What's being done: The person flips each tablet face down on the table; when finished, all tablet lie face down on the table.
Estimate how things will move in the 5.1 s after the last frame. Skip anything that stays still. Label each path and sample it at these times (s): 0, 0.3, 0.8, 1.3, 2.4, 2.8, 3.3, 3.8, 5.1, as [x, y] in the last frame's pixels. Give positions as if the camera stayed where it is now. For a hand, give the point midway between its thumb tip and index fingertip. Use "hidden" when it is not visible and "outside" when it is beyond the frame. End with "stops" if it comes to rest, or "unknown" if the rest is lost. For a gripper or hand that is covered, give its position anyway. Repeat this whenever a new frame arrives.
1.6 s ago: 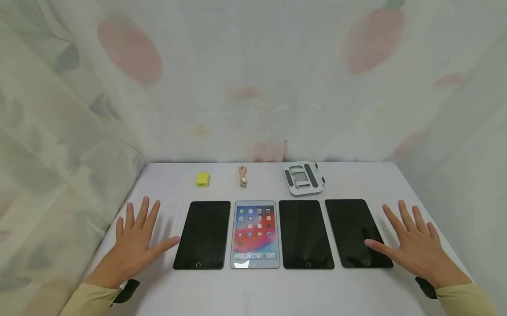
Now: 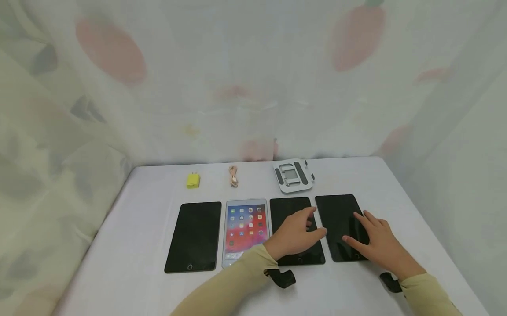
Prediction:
space gray tablet: [346, 227] [346, 227] [346, 227] [346, 227] [346, 225] [343, 223] [339, 221] [337, 220] [332, 220]
left hand: [316, 220] [324, 223] [327, 222] [325, 224] [322, 219] [321, 217] [321, 211] [318, 210] [321, 206]
right hand: [346, 227] [346, 229] [344, 227] [344, 226] [339, 222] [335, 222] [330, 220] [329, 219] [325, 216]

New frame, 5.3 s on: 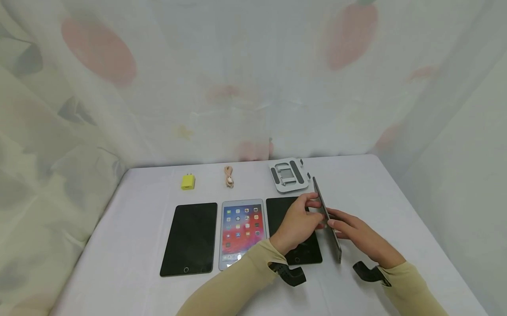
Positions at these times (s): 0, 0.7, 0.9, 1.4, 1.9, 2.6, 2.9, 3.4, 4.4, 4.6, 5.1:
space gray tablet: [328, 219] [328, 220] [330, 219] [337, 219] [343, 220] [346, 223] [346, 224] [344, 225] stops
left hand: [317, 205] [319, 206] [319, 209] [327, 221] [326, 227] [326, 227] [325, 226] [324, 226] [310, 227] [283, 226] [272, 228]
right hand: [322, 215] [325, 215] [326, 214] [334, 210] [346, 211] [356, 212] [355, 214] [353, 214] [353, 216] [335, 211] [293, 210]

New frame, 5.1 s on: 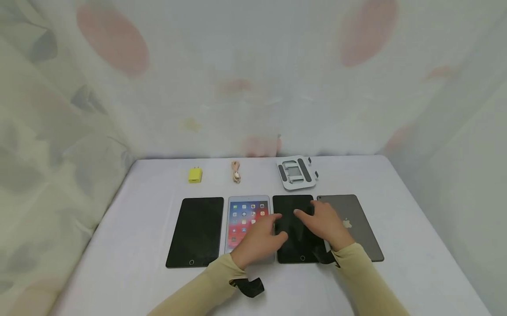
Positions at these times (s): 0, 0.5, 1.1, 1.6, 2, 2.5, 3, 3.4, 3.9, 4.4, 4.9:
space gray tablet: [299, 228] [299, 228] [299, 229] [299, 227] [299, 225] [298, 224] [296, 222] [295, 221] [290, 221] stops
left hand: [279, 226] [280, 225] [281, 226] [277, 220] [273, 212] [274, 208] [276, 204] [275, 200] stops
right hand: [300, 208] [300, 209] [298, 210] [295, 210] [291, 210] [288, 209] [284, 209] [282, 207] stops

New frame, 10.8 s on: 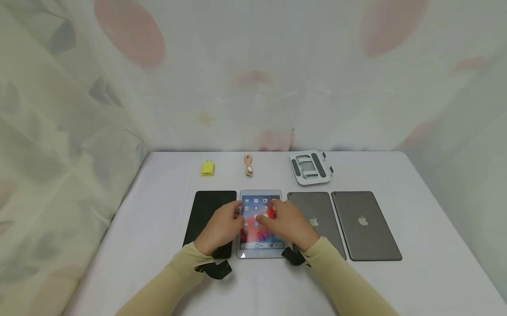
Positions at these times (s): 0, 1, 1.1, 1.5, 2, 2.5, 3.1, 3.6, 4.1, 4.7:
left hand: [236, 211] [232, 201] [231, 201] [232, 199] [234, 196] [235, 194] [238, 194] [241, 195] stops
right hand: [259, 213] [257, 210] [256, 210] [252, 210] [250, 209] [248, 209] stops

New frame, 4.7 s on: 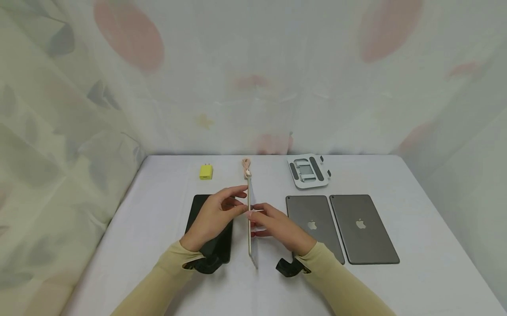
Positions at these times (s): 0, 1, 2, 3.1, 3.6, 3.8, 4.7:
gold tablet with white front: [252, 222] [266, 222] [266, 228] [263, 229] stops
left hand: [242, 198] [247, 213] [243, 215] [242, 215] [233, 211] [206, 209] [179, 223]
right hand: [242, 212] [266, 208] [277, 218] [275, 227] [265, 214] [241, 207] [213, 219]

